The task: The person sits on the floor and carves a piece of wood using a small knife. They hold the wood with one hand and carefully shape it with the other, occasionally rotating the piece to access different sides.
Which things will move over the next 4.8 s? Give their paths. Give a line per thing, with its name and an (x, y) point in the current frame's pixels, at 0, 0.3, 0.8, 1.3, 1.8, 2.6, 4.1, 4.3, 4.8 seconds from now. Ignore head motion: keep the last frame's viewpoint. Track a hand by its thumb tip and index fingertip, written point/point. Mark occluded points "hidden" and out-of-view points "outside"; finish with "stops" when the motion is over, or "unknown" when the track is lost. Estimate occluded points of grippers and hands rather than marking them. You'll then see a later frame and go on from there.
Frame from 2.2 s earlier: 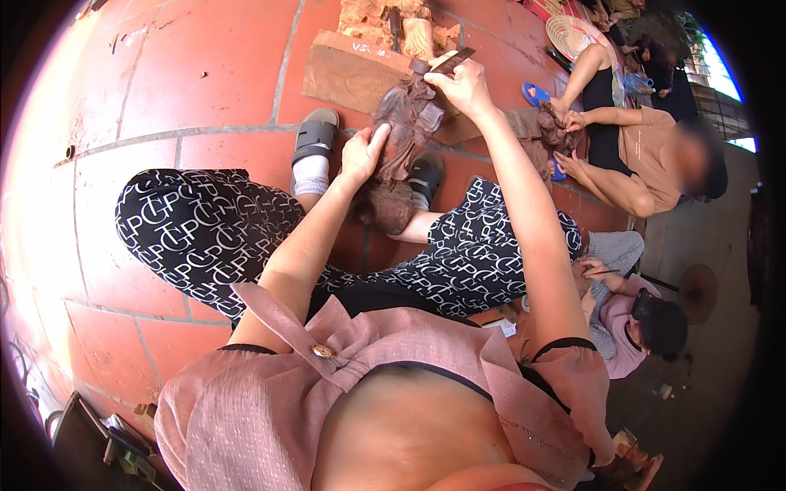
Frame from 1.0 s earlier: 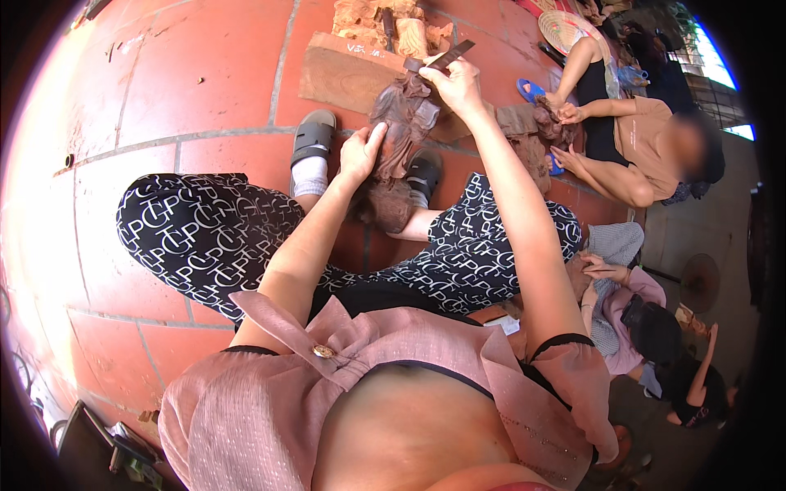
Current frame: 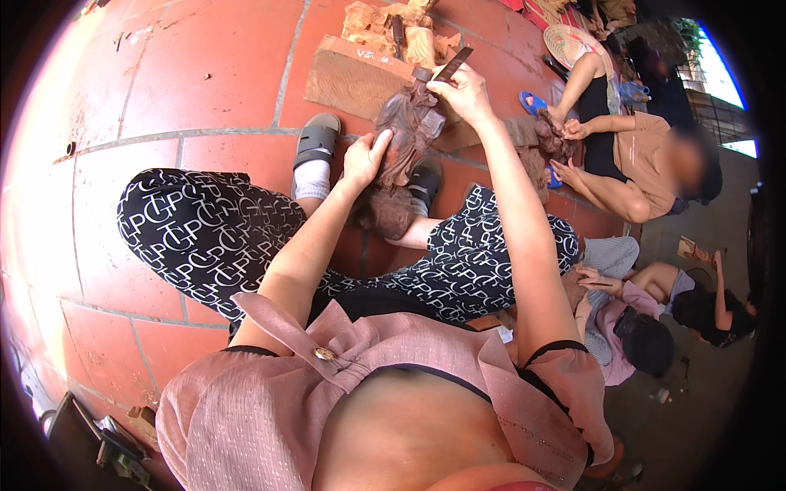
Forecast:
dark brown wooden statue: (400, 152) (401, 155) (402, 153) (400, 153) (399, 150) (395, 133) (398, 154) (389, 145) (395, 152)
flat steel carving knife: (451, 66) (467, 65) (456, 64) (509, 88) (516, 127) (552, 110) (415, 148) (410, 139) (475, 121)
left hand: (388, 132)/(376, 142) (388, 133)/(376, 145) (389, 132)/(377, 145) (388, 132)/(381, 139) (381, 135)/(369, 139) (409, 156)/(360, 111) (405, 167)/(409, 124) (394, 155)/(400, 124) (403, 144)/(401, 116)
right hand: (430, 85)/(434, 77) (439, 82)/(444, 80) (435, 82)/(450, 91) (484, 87)/(487, 90) (513, 118)/(504, 119) (550, 99)/(542, 97) (412, 143)/(406, 152) (404, 141)/(400, 152) (503, 112)/(470, 107)

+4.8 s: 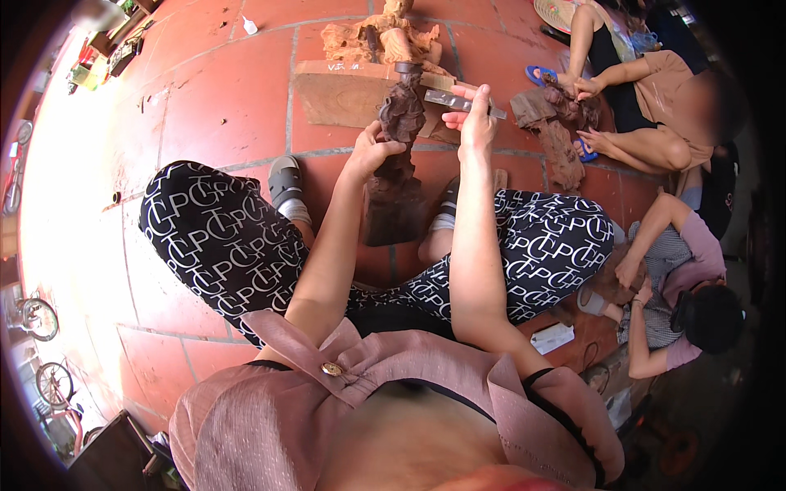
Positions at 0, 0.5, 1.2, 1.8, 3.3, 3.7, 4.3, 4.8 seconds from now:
flat steel carving knife: (464, 104) (447, 114) (450, 77) (432, 92) (430, 84) (430, 90) (439, 94) (442, 101)
left hand: (402, 146)/(397, 121) (396, 134)/(392, 123) (397, 61)/(393, 53) (448, 92)/(454, 80) (451, 84)/(462, 61) (455, 86)/(466, 63) (457, 98)/(470, 79) (457, 103)/(475, 90)
right hand: (487, 86)/(457, 91) (423, 110)/(422, 104) (407, 90)/(412, 89) (400, 103)/(411, 101) (401, 102)/(417, 105) (404, 102)/(421, 106) (406, 99)/(420, 109) (410, 105)/(419, 113)

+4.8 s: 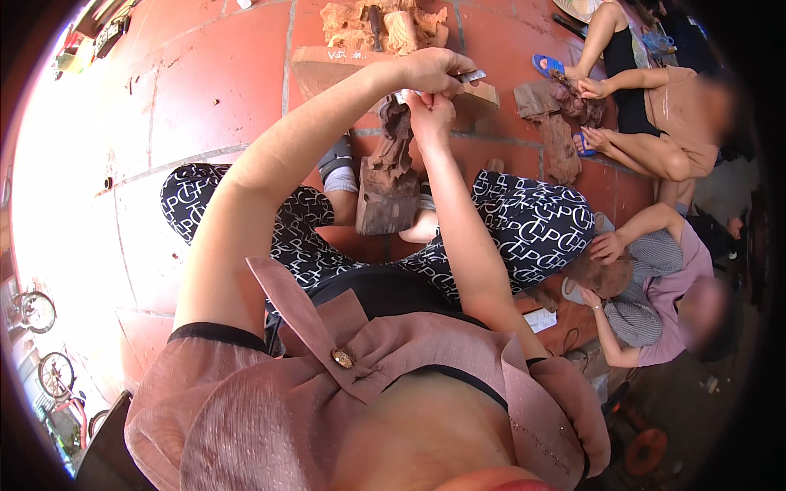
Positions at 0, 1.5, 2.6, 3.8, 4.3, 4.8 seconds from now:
flat steel carving knife: (442, 85) (441, 75) (448, 79) (413, 71) (458, 85) (456, 85)
left hand: (458, 88)/(476, 76) (471, 76)/(476, 59) (410, 179)/(415, 149) (366, 119)/(347, 100) (390, 108)/(392, 92) (394, 106)/(394, 94)
right hand: (410, 87)/(419, 95) (412, 81)/(421, 88) (407, 93)/(414, 90) (396, 88)/(405, 88) (429, 88)/(429, 93) (440, 79)/(429, 91)

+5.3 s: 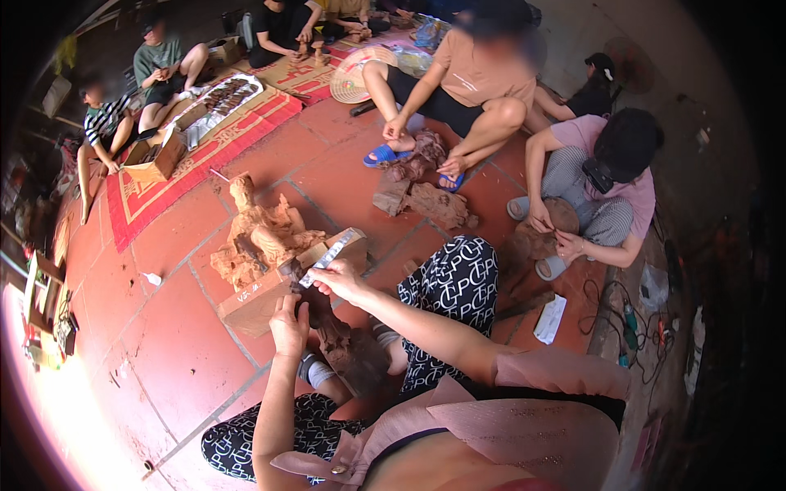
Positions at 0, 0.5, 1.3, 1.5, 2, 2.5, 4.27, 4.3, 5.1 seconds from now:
flat steel carving knife: (327, 258) (328, 261) (337, 270) (337, 262) (333, 264) (339, 262) (348, 279) stops
left hand: (304, 304)/(298, 298) (308, 304)/(309, 292) (324, 325)/(299, 320) (334, 316)/(305, 308) (350, 325)/(312, 319) stops
right hand: (309, 270)/(313, 279) (311, 274)/(312, 278) (317, 283)/(319, 280) (321, 277)/(321, 272) (319, 279)/(323, 275) (326, 276)/(323, 270) (328, 283)/(327, 283) stops

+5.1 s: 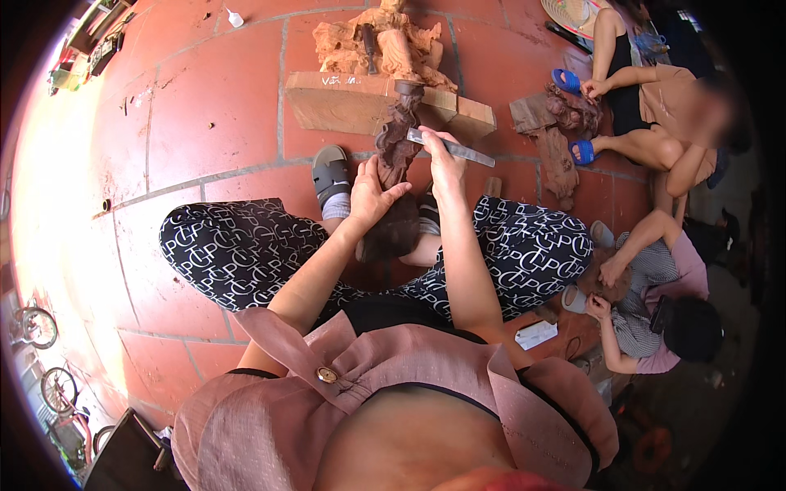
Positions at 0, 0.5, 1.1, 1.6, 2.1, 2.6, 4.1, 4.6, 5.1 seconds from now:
flat steel carving knife: (451, 149) (444, 139) (449, 139) (449, 134) (469, 100) (437, 83) (436, 81) (434, 83) (429, 82)
right hand: (423, 132)/(422, 129) (423, 125)/(420, 121) (426, 124)/(419, 122) (422, 121)/(421, 120) (436, 93)/(439, 92) (411, 92)/(416, 88) (408, 86)/(416, 91) stops

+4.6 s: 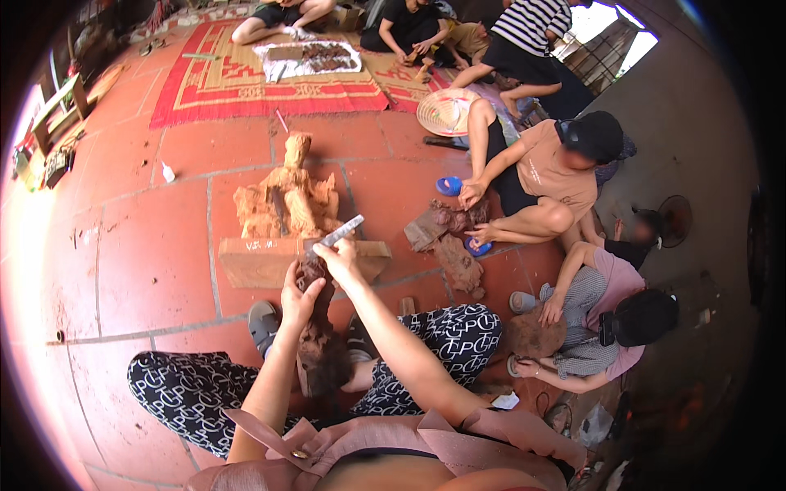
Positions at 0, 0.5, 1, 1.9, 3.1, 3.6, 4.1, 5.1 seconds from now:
flat steel carving knife: (336, 234) (332, 235) (368, 242) (342, 228) (338, 224) (335, 223) (341, 236) (340, 238)
left hand: (323, 281)/(296, 261) (319, 279)/(295, 260) (319, 281)/(319, 259) (328, 303)/(308, 295) stops
right hand: (316, 247)/(324, 246) (314, 244)/(321, 246) (348, 242)/(349, 246) (323, 245)/(330, 244) (321, 241)/(329, 239) (319, 240)/(329, 241) (320, 246)/(325, 243) (319, 245)/(322, 244)

